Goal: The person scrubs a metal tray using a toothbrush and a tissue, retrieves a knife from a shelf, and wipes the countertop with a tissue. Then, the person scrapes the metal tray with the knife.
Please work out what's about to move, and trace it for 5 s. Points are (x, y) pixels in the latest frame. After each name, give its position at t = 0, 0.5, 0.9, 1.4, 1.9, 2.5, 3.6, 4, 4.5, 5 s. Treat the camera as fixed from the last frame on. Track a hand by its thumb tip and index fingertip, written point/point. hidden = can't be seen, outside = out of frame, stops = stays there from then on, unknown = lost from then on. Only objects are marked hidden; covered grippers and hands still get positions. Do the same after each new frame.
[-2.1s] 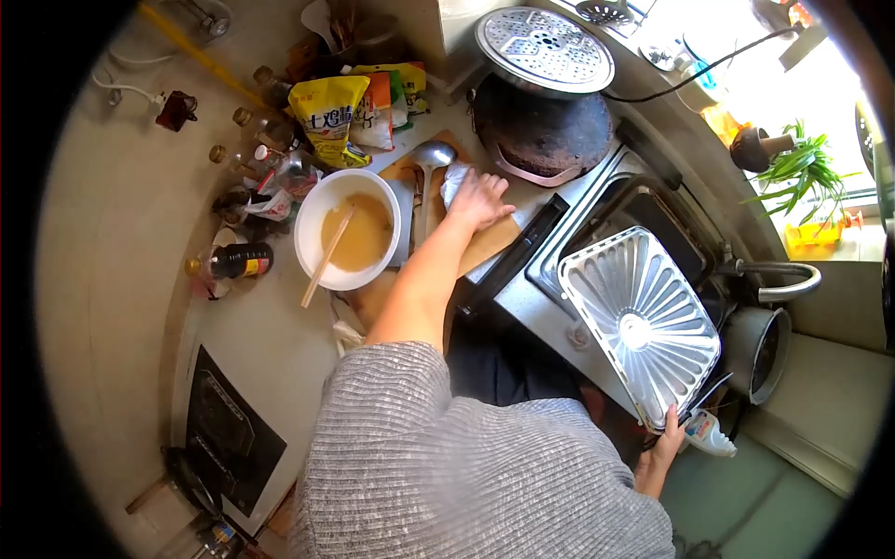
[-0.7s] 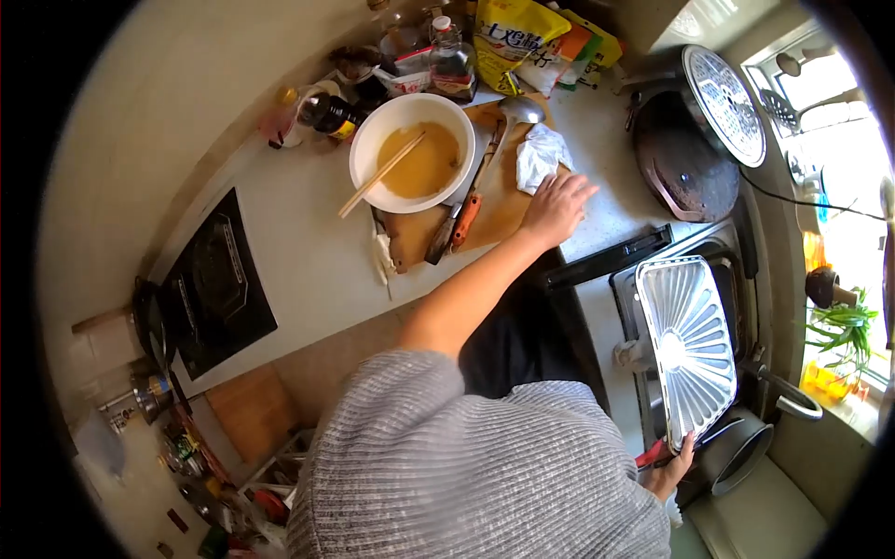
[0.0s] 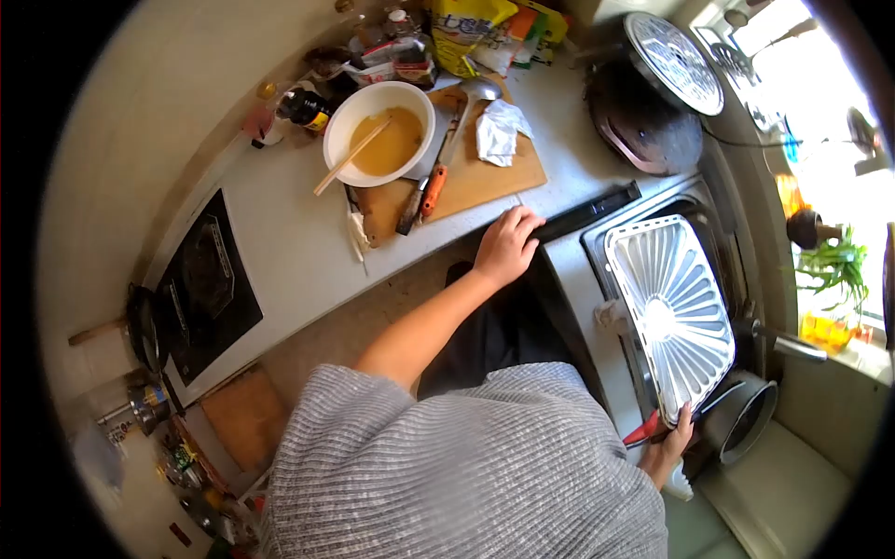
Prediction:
square ribbed metal tray: (667, 317) (671, 331) (673, 338) (671, 343) (675, 323) (674, 312) (682, 319) (692, 315) (688, 301) (680, 294)
crumpled white tissue: (610, 317) (610, 317) (610, 317) (628, 299) (325, 310) (308, 263) (313, 257) (282, 189) (307, 253) (301, 218)
black toothbrush: (699, 411) (705, 419) (694, 434) (687, 449) (691, 428) (679, 438) (677, 446) (694, 446) (695, 432) (694, 431)
left hand: (535, 243)/(540, 223) (502, 294)/(501, 280) (435, 276)/(441, 262) (615, 310)/(617, 307) (308, 310)/(312, 305) (308, 281)/(300, 262) (337, 278)/(319, 248) (318, 200)/(295, 179) (326, 265)/(317, 243) (315, 215)/(315, 194)
right hand: (690, 403)/(683, 395) (686, 417)/(683, 405) (677, 428)/(675, 416) (678, 442)/(673, 429) (688, 414)/(680, 407) (680, 420)/(668, 404) (680, 428)/(668, 409) (695, 429)/(682, 411) (692, 416)/(678, 398) (691, 415)/(677, 397)

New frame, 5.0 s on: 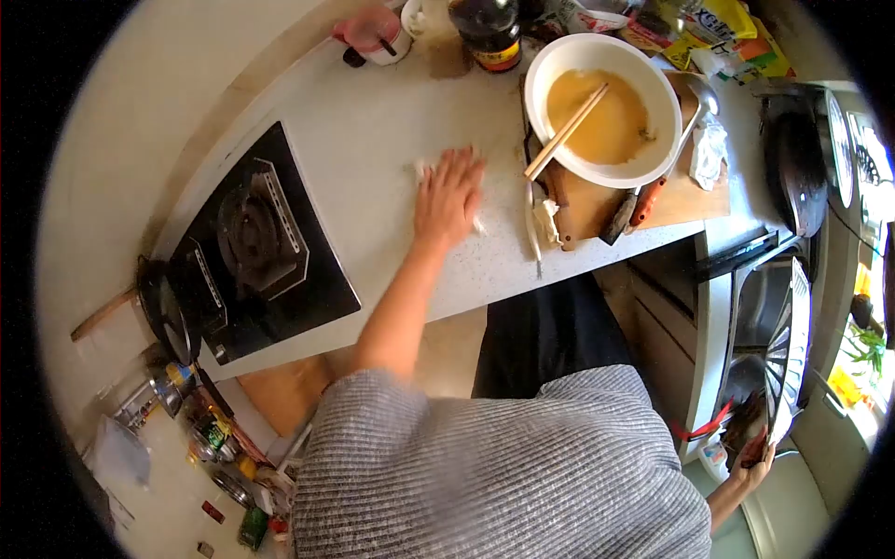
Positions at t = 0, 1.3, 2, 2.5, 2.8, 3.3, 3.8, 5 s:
square ribbed metal tray: (789, 349) (791, 349) (797, 345) (798, 346) (801, 325) (798, 325) (803, 338) (798, 328)
crumpled white tissue: (449, 187) (322, 121) (427, 281) (459, 164) (499, 255) (380, 274) (475, 272) (416, 224)
black toothbrush: (772, 456) (779, 461) (782, 451) (783, 452) (789, 434) (787, 431) (783, 445) (790, 440)
left hand: (480, 191)/(481, 159) (341, 119)/(314, 110) (462, 288)/(425, 265) (499, 171)/(487, 140) (529, 275)/(528, 246) (401, 286)/(386, 261) (506, 300)/(510, 272) (458, 230)/(439, 200)
right hand: (773, 443)/(767, 428) (781, 448)/(779, 434) (783, 441)/(779, 427) (786, 440)/(781, 426) (790, 423)/(785, 408) (785, 420)/(782, 405) (784, 432)/(779, 416) (789, 431)/(785, 417)

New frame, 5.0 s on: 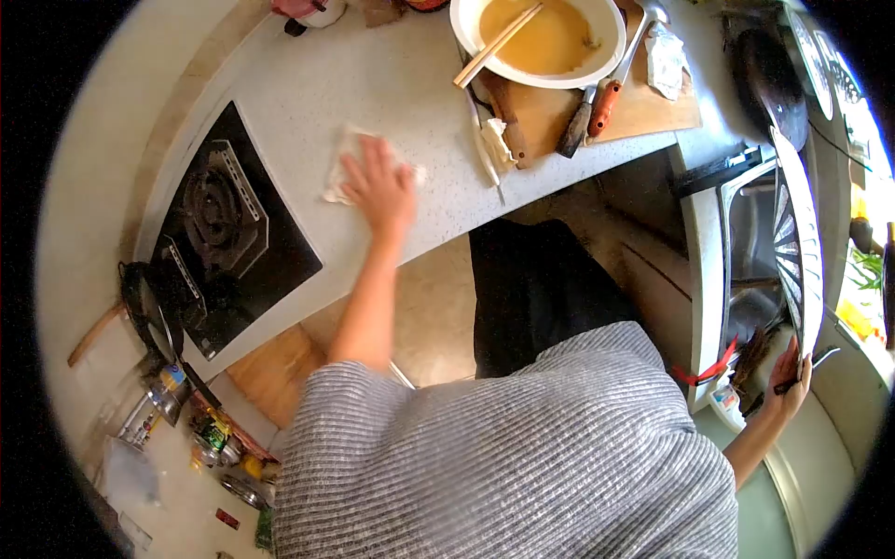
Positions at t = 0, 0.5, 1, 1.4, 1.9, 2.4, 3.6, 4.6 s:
square ribbed metal tray: (797, 243) (800, 259) (811, 258) (805, 275) (791, 276) (788, 250) (782, 301) (786, 301)
crumpled white tissue: (361, 166) (407, 169) (315, 123) (348, 238) (371, 126) (410, 207) (691, 219) (711, 129)
black toothbrush: (808, 369) (804, 384) (813, 386) (802, 399) (792, 388) (783, 361) stops
left hand: (405, 166)/(381, 139) (438, 155)/(425, 123) (334, 120)/(315, 105) (378, 224)/(344, 222) (403, 108)/(374, 87) (431, 233)/(441, 200) (719, 246)/(723, 221) (747, 140)/(724, 103)
right hand: (805, 359)/(799, 343) (802, 372)/(797, 356) (813, 375)/(807, 359) (802, 389)/(796, 375) (788, 377)/(784, 366) (789, 344)/(785, 333) (771, 357)/(769, 351) (771, 355)/(768, 352)

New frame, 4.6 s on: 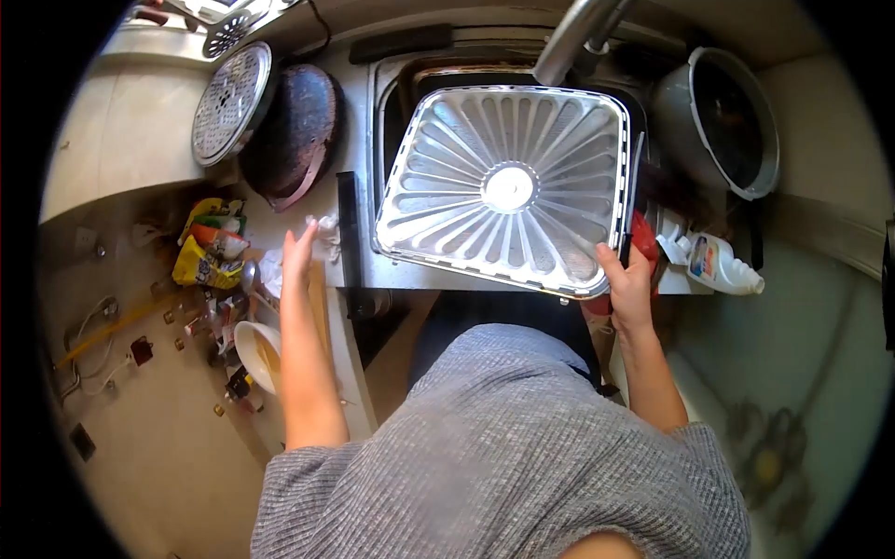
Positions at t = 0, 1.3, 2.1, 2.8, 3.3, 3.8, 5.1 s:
square ribbed metal tray: (509, 187) (498, 159) (489, 162) (480, 165) (484, 167) (485, 167) (501, 178)
crumpled white tissue: (326, 233) (346, 233) stops
black toothbrush: (632, 203) (587, 232) (553, 233) (549, 233) (546, 229) (550, 228) (603, 224)
left hand: (313, 222)/(293, 230) (485, 221)/(489, 227) (508, 259)/(506, 252) (482, 266)/(480, 262) (476, 266)/(476, 265) (476, 267)/(476, 266) (517, 282)/(521, 277)
right hand: (602, 247)/(596, 245) (571, 231)/(562, 234) (530, 251)/(520, 263) (569, 255)/(569, 242) (559, 255)/(561, 243) (564, 253)/(563, 234) (570, 234)/(586, 238)

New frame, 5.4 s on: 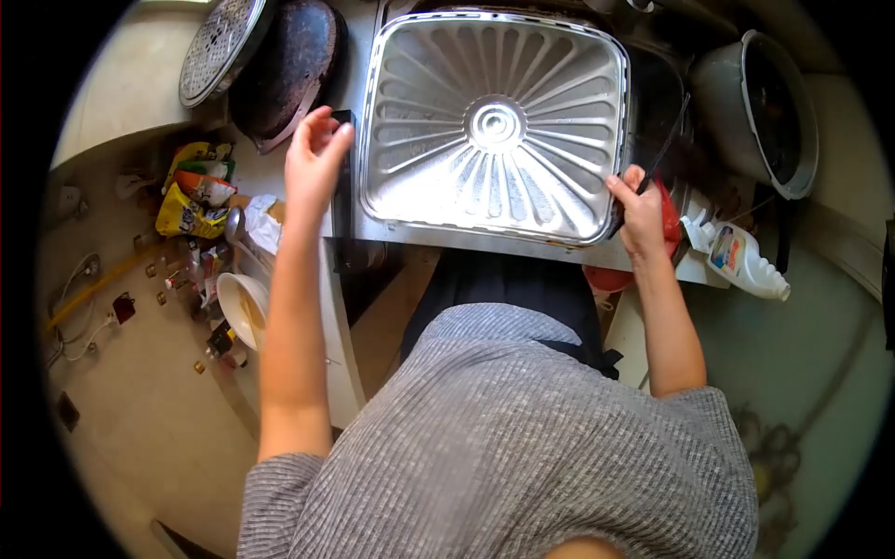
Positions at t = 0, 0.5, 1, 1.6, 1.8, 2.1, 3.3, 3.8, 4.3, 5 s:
square ribbed metal tray: (495, 124) (482, 131) (460, 115) (467, 105) (472, 99) (472, 98) (456, 105) stops
black toothbrush: (657, 159) (621, 58) (573, 125) (567, 121) (567, 108) (568, 109) (536, 173) (535, 168) (527, 161) (518, 169)
left hand: (345, 124)/(333, 113) (383, 177)/(390, 169) (444, 194)/(447, 194) (458, 189)/(466, 186) (473, 182)/(484, 184) (454, 221)/(452, 217) (454, 186)/(377, 158) (455, 186)/(378, 158) unknown
right hand: (608, 179)/(631, 188) (613, 101)/(621, 100) (581, 157)/(603, 151) (564, 162)/(573, 165) (571, 148)/(581, 151) (572, 147)/(581, 150) (578, 220)/(558, 187) (572, 216)/(558, 187) (564, 209)/(549, 180) (556, 218)/(541, 188)

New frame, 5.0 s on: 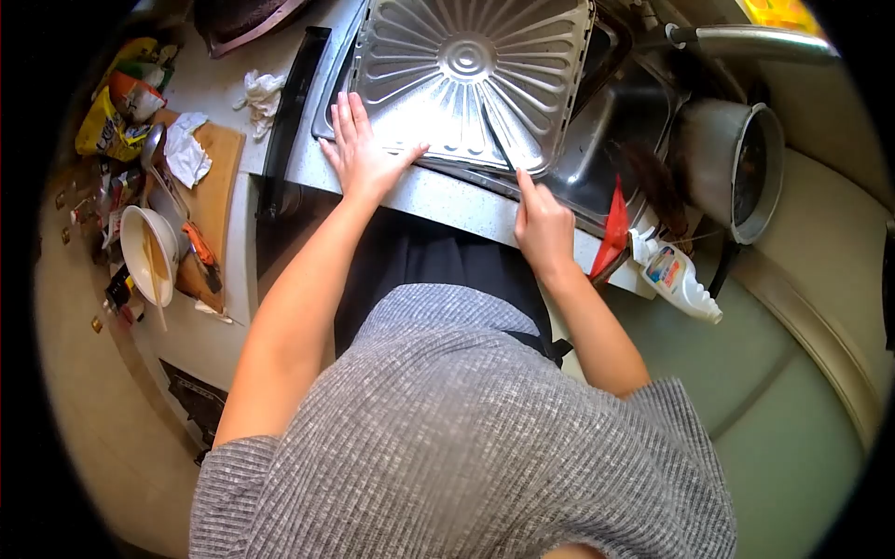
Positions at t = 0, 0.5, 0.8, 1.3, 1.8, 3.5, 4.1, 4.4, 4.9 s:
black toothbrush: (502, 144) (511, 164) (510, 155) (507, 163) (503, 148) (512, 138) (521, 128) (506, 139) (518, 163)
right hand: (526, 203)/(522, 169) (533, 216)/(530, 181) (534, 213)/(532, 180) (536, 219)/(532, 186) (524, 211)/(520, 177) (534, 196)/(529, 159) (537, 187)/(535, 153) (529, 189)/(526, 158) (538, 215)/(540, 177)

